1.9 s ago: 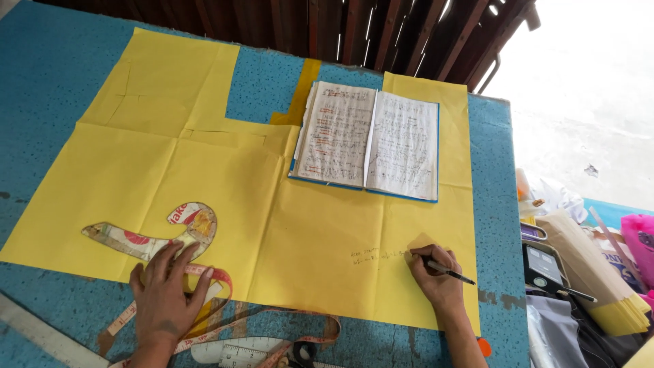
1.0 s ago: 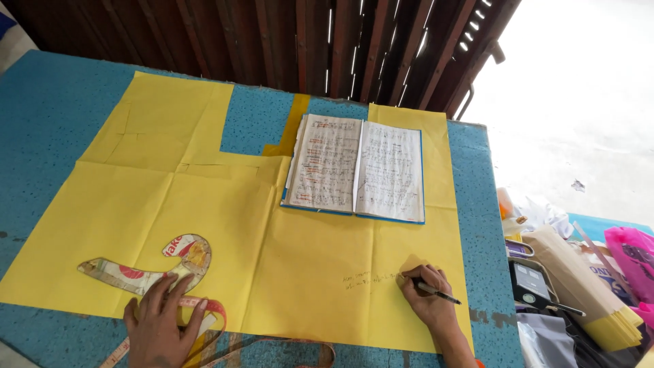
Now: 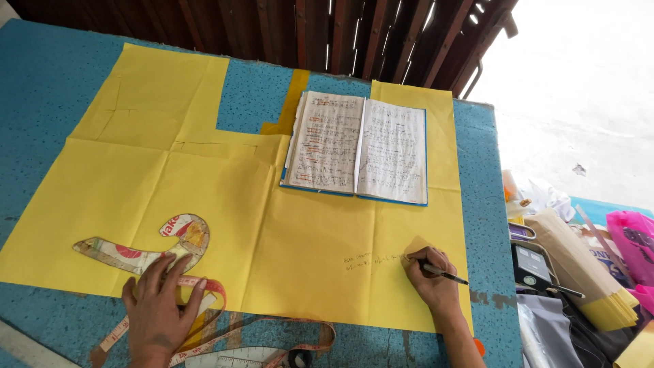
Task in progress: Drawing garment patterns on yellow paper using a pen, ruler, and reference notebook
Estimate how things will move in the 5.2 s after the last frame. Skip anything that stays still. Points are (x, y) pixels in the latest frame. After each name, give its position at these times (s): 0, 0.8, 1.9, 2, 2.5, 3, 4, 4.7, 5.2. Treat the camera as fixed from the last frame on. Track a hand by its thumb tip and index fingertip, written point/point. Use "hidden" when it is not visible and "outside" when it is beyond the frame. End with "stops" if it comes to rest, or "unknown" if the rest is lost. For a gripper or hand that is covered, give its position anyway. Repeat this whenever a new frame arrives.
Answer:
black pen: (441, 273) (440, 273) (440, 274) (440, 274) (433, 274) (432, 272) (431, 273) (431, 272) (424, 279)
right hand: (413, 262)/(413, 266) (414, 257)/(414, 262) (416, 254)/(412, 248) (417, 253)/(413, 247) (415, 254)/(412, 243) (413, 254)/(410, 244) (413, 254)/(410, 244) (413, 254)/(410, 246) (398, 262)/(394, 255)

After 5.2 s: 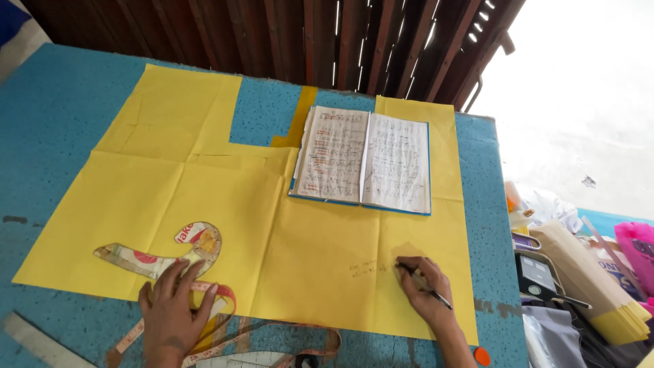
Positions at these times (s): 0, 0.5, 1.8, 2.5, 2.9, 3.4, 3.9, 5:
black pen: (427, 287) (426, 293) (437, 294) (427, 276) (412, 264) stops
right hand: (402, 270)/(398, 263) (400, 283)/(395, 281) (411, 274)/(407, 267) (399, 270)/(395, 263) (387, 261)/(382, 257) stops

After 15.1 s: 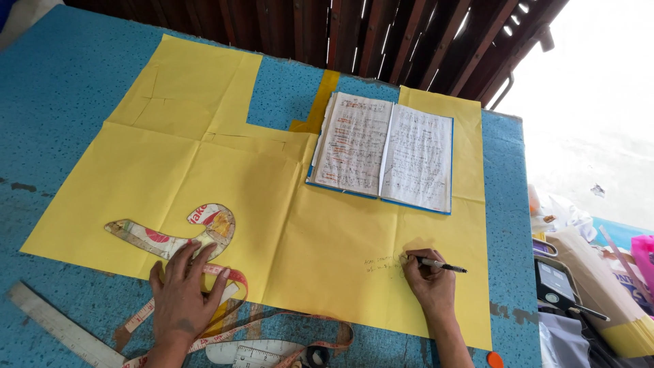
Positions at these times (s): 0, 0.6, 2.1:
black pen: (438, 265) (439, 264) (419, 246)
right hand: (412, 262)/(408, 260) (414, 260)/(409, 261) (405, 257)/(418, 279)

